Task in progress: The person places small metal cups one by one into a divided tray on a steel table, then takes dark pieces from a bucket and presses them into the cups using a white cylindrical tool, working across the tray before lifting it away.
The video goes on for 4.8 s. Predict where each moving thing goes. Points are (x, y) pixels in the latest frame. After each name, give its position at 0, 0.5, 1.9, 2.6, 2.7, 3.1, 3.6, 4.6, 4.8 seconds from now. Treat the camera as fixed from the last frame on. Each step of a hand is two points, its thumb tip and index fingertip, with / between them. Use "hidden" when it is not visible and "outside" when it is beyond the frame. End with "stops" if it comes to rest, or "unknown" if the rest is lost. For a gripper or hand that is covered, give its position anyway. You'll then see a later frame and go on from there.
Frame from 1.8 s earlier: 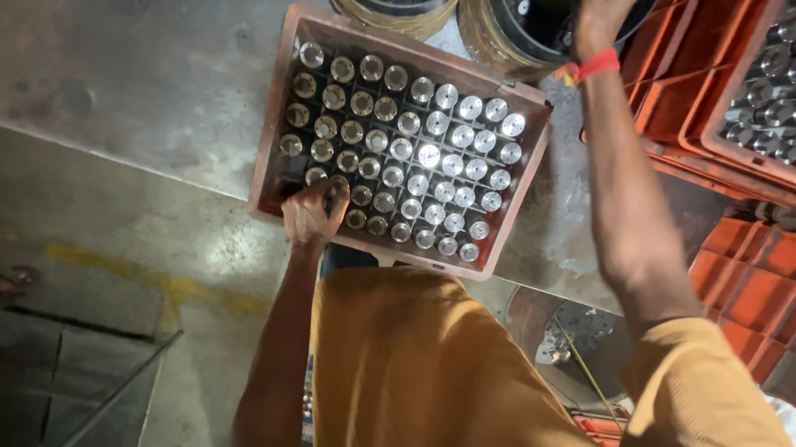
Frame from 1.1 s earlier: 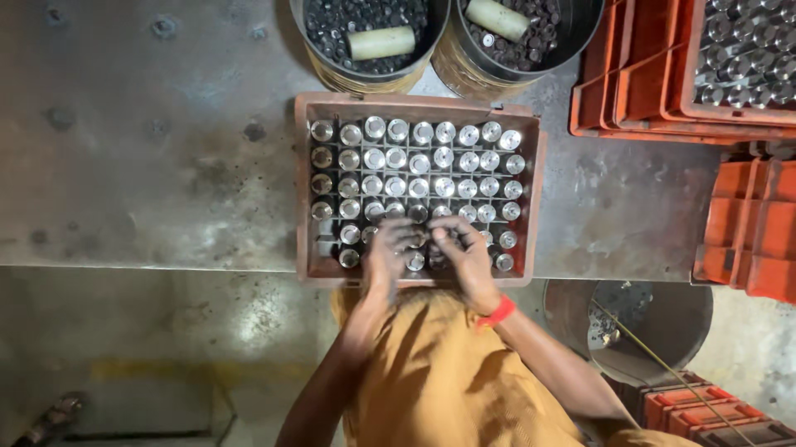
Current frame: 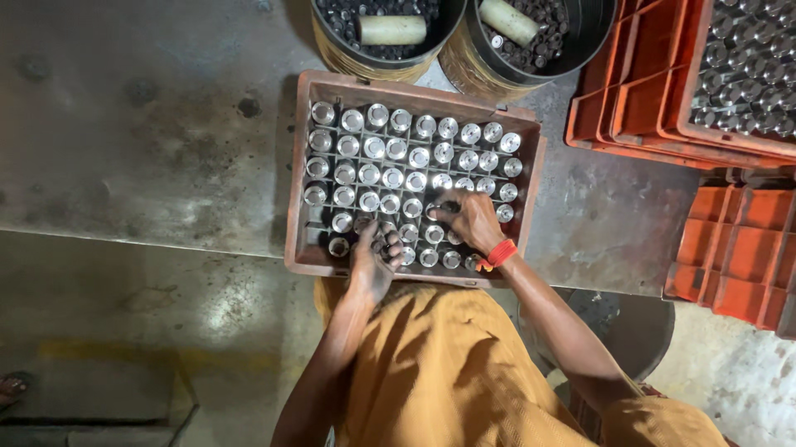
handful of small dark pieces: (382, 243) (395, 247) (377, 242) (380, 249) (381, 248) (399, 251) (397, 254) (399, 250) (407, 251)
left hand: (374, 222)/(384, 232) (390, 227)/(402, 232) (378, 222)/(391, 222) (382, 231)/(384, 229) (384, 231)/(383, 227) (410, 238)/(414, 223) (396, 231)/(405, 230) (403, 228)/(413, 232) (411, 230)/(422, 220)
right hand: (435, 216)/(441, 207) (458, 201)/(464, 193) (457, 151)/(463, 144) (448, 131)/(454, 124) (454, 137)/(452, 130) (444, 217)/(441, 202) (456, 241)/(459, 234) (452, 209)/(456, 202) (461, 207)/(465, 198)

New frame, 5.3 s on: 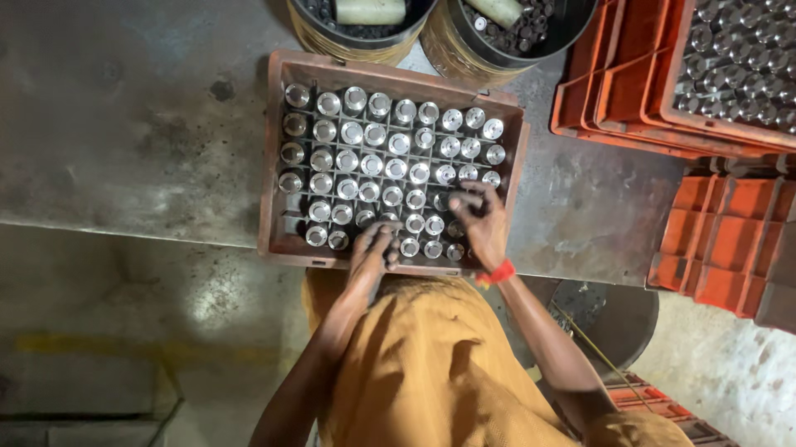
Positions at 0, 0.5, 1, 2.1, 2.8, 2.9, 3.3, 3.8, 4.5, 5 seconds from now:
handful of small dark pieces: (387, 248) (374, 241) (369, 236) hidden hidden (389, 222) (394, 226) (383, 222) (393, 237) (408, 235)
left hand: (393, 233)/(399, 225) (385, 225)/(392, 217) (378, 220)/(380, 215) (346, 227)/(354, 224) (365, 211)/(381, 208) (377, 207)/(395, 205) (392, 202)/(406, 208) (384, 199)/(389, 197) (394, 210)/(402, 216) (422, 221)/(430, 209)
right hand: (452, 203)/(457, 196) (456, 173)/(461, 166) (460, 158)/(465, 153) (455, 65)/(448, 29) (439, 137)/(426, 146) (386, 194)/(383, 198) (430, 176)/(431, 169) (455, 120)/(460, 111) (461, 237)/(461, 230) (447, 232)/(446, 216)

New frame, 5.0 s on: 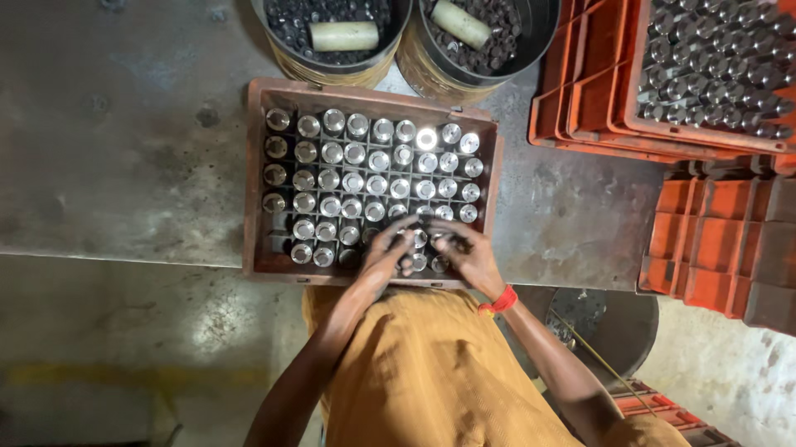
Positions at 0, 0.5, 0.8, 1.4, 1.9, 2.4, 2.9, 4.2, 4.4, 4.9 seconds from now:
handful of small dark pieces: (398, 250) (387, 253) (390, 251) (406, 247) (380, 238) (386, 240) (388, 240) (367, 243) (377, 247) (379, 243)
left hand: (411, 235)/(419, 223) (390, 228)/(399, 228) (392, 228)/(405, 227) (414, 230)/(421, 223) (384, 215)/(392, 211) (389, 224)/(396, 216) (390, 219)/(399, 208) (377, 230)/(383, 221) (388, 236)/(390, 229) (374, 222)/(389, 220)
right hand: (436, 245)/(435, 229) (460, 218)/(460, 209) (447, 227)/(447, 219) (427, 228)/(427, 216) (437, 183)/(438, 174) (443, 180)/(448, 172) (447, 170)/(445, 162) (421, 210)/(419, 200) (397, 246)/(396, 238) (466, 143)/(472, 136)

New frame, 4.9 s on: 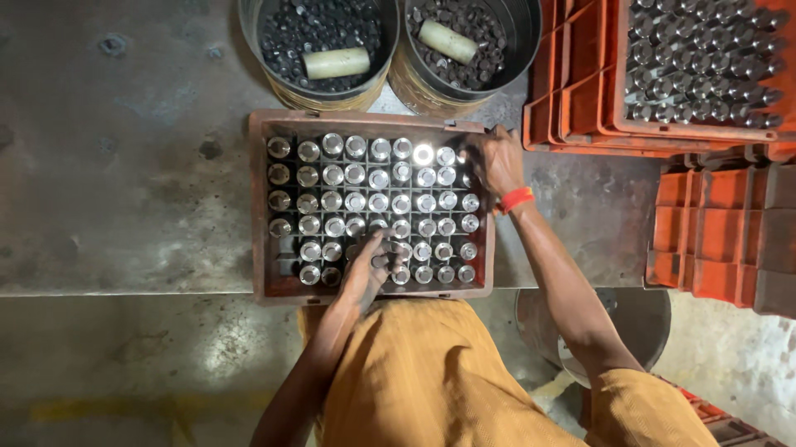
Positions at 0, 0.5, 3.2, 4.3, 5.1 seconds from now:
handful of small dark pieces: (384, 257) hidden hidden (381, 276) (383, 266)
left hand: (378, 236)/(393, 233) (353, 226)/(393, 215) (298, 259)/(292, 261) (386, 258)/(396, 266) (401, 263)/(401, 252)
right hand: (462, 152)/(468, 145) (411, 249)/(407, 233) (521, 16)/(509, 32) (461, 233)/(466, 222) (441, 255)/(434, 249)

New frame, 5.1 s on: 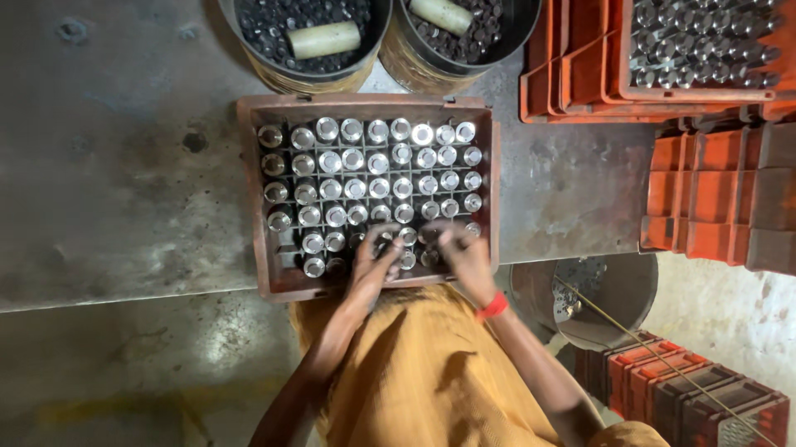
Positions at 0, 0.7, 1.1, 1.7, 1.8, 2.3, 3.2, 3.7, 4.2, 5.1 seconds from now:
handful of small dark pieces: (383, 250) (381, 256) (405, 260) (378, 261) (380, 264) (376, 258) (384, 270) (381, 274) (366, 275) (357, 275)
left hand: (401, 245)/(399, 234) (378, 234)/(385, 236) (415, 256)/(411, 235) (376, 245)/(384, 242) (376, 245)/(385, 242) (386, 243)/(390, 232) (389, 252)/(397, 248) (387, 253)/(396, 250) (360, 250)/(372, 249) (346, 252)/(361, 258)
right hand: (440, 234)/(432, 228) (470, 202)/(475, 195) (434, 251)/(428, 244) (449, 263)/(444, 254) (442, 269)/(437, 260) (426, 241)/(421, 228) (464, 246)/(467, 237) (458, 240)/(468, 230) (505, 147)/(508, 137) (486, 22)/(499, 17)

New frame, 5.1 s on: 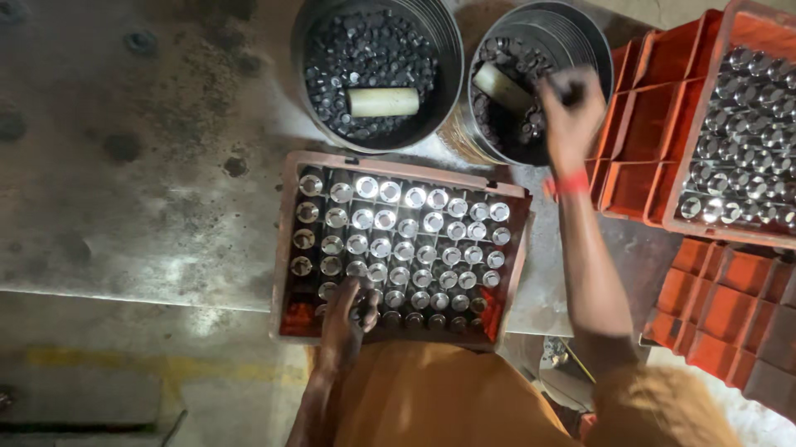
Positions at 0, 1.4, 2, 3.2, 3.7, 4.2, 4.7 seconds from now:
reddish-brown divided tray of metal cups: (402, 253) (402, 253) (402, 253) (392, 234) (381, 220) (387, 222) (389, 223)
white cylindrical tool: (383, 102) (383, 102) (383, 102) (502, 298) (543, 369) (498, 313) (519, 297)
left hand: (355, 281)/(368, 289) (218, 287)/(225, 272) (224, 339)/(228, 327) (294, 196)/(271, 202) (255, 187)/(242, 182) (261, 182)/(243, 183) (264, 185)/(245, 184)
right hand: (543, 89)/(557, 88) (484, 249)/(481, 240) (482, 124)/(492, 98) (515, 276)/(519, 243) (502, 350)/(534, 350) (492, 294)/(501, 279) (500, 272)/(518, 259)

